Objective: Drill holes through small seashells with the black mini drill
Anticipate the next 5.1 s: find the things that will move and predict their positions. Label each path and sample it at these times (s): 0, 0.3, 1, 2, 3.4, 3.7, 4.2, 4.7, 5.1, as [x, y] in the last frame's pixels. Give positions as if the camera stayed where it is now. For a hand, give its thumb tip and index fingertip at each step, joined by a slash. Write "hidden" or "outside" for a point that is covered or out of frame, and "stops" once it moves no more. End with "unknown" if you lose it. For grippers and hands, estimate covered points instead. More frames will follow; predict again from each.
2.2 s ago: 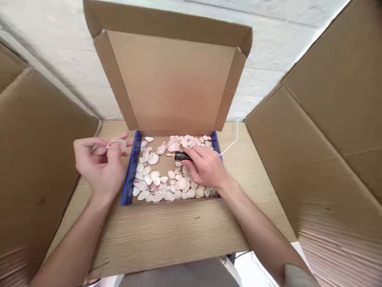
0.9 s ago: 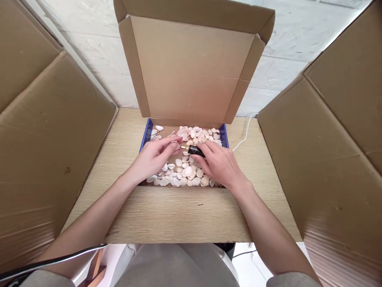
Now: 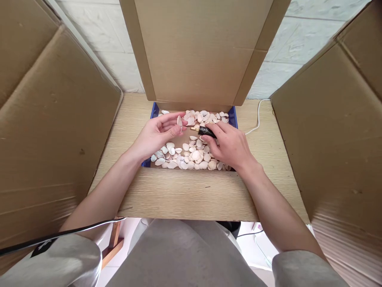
left hand: [185, 127]/[187, 114] [187, 129]/[189, 119] [188, 132]/[189, 122] [188, 134]/[189, 124] [188, 133]/[191, 125] [188, 133]/[190, 125] [187, 131]/[189, 123] [187, 134]/[189, 125] [187, 132]/[187, 122]

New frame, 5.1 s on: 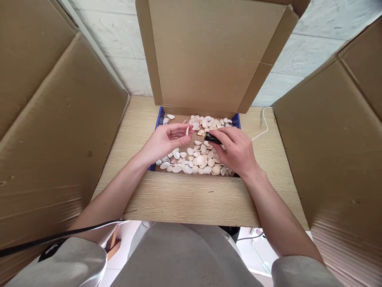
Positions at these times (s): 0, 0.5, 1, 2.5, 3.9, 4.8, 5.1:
small pale seashell: [187, 131] [192, 139] [183, 122] [187, 129] [186, 131] [187, 132] [188, 135]
left hand: [195, 137]/[194, 127] [197, 149]/[199, 136] [190, 130]/[189, 121] [194, 137]/[195, 127] [193, 139]/[194, 128] [193, 138]/[195, 130] [195, 143]/[196, 134]
right hand: [213, 142]/[210, 133] [207, 148]/[205, 135] [209, 144]/[211, 132] [212, 142]/[211, 133] [211, 144]/[209, 135] [209, 146]/[208, 135] [208, 149]/[208, 138]

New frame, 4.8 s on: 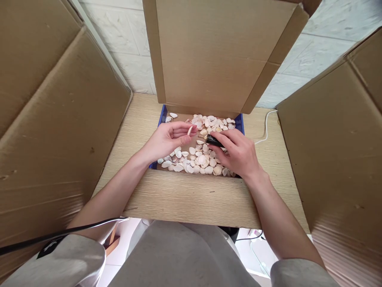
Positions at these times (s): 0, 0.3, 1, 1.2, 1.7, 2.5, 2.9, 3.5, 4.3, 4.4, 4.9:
small pale seashell: [190, 131] [191, 134] [191, 130] [190, 130] [189, 127] [188, 126] [187, 124] [188, 126] [190, 130] [189, 128] [188, 127]
left hand: [196, 138]/[198, 129] [198, 142]/[199, 134] [196, 138]/[198, 129] [196, 137]/[198, 128] [195, 136]/[196, 125] [195, 133]/[196, 124] [193, 131]/[195, 119] [194, 133]/[197, 123] stops

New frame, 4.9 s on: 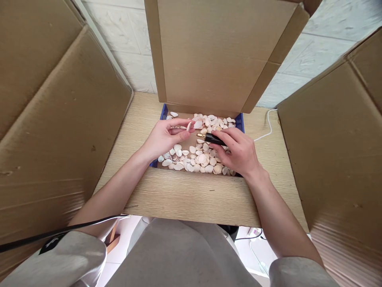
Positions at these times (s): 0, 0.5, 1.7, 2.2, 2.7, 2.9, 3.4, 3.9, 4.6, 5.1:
small pale seashell: [189, 126] [190, 127] [191, 131] [191, 129] [191, 129] [195, 135] [196, 137] [195, 140] [194, 136] [195, 136]
left hand: [194, 133]/[195, 123] [195, 134]/[196, 124] [196, 137]/[197, 127] [198, 137]/[197, 127] [198, 137]/[198, 130] [200, 144]/[203, 133] [201, 146]/[203, 135] [201, 150]/[202, 139] [202, 144]/[201, 137] [202, 144]/[202, 136]
right hand: [213, 144]/[212, 134] [212, 145]/[212, 134] [211, 148]/[210, 137] [213, 144]/[214, 134] [213, 145]/[213, 136] [210, 147]/[211, 136] stops

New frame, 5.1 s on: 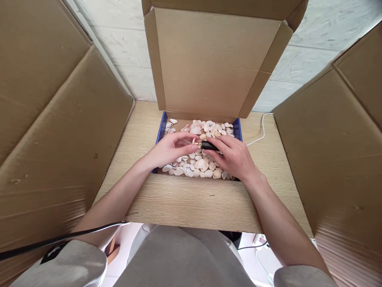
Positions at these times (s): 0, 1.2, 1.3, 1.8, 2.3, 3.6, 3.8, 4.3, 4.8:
small pale seashell: [194, 141] [188, 129] [186, 128] [187, 130] [187, 130] [188, 134] stops
left hand: [201, 149]/[201, 141] [194, 134]/[194, 127] [193, 133]/[194, 126] [194, 135]/[194, 126] [193, 135]/[194, 125] [195, 140]/[194, 132] stops
right hand: [207, 153]/[207, 140] [212, 146]/[212, 138] [212, 146]/[212, 138] [212, 147]/[213, 138] [212, 147]/[210, 136] [217, 145]/[212, 136] [212, 149]/[211, 139] stops

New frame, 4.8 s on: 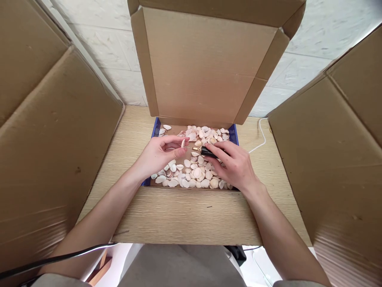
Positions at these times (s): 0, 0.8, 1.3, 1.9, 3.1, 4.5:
small pale seashell: [183, 143] [185, 146] [184, 145] [189, 153] [183, 138] [186, 145]
left hand: [191, 149]/[190, 141] [193, 154]/[191, 145] [192, 151]/[190, 139] [195, 162]/[194, 150] [189, 145]/[187, 138] [191, 153]/[189, 146]

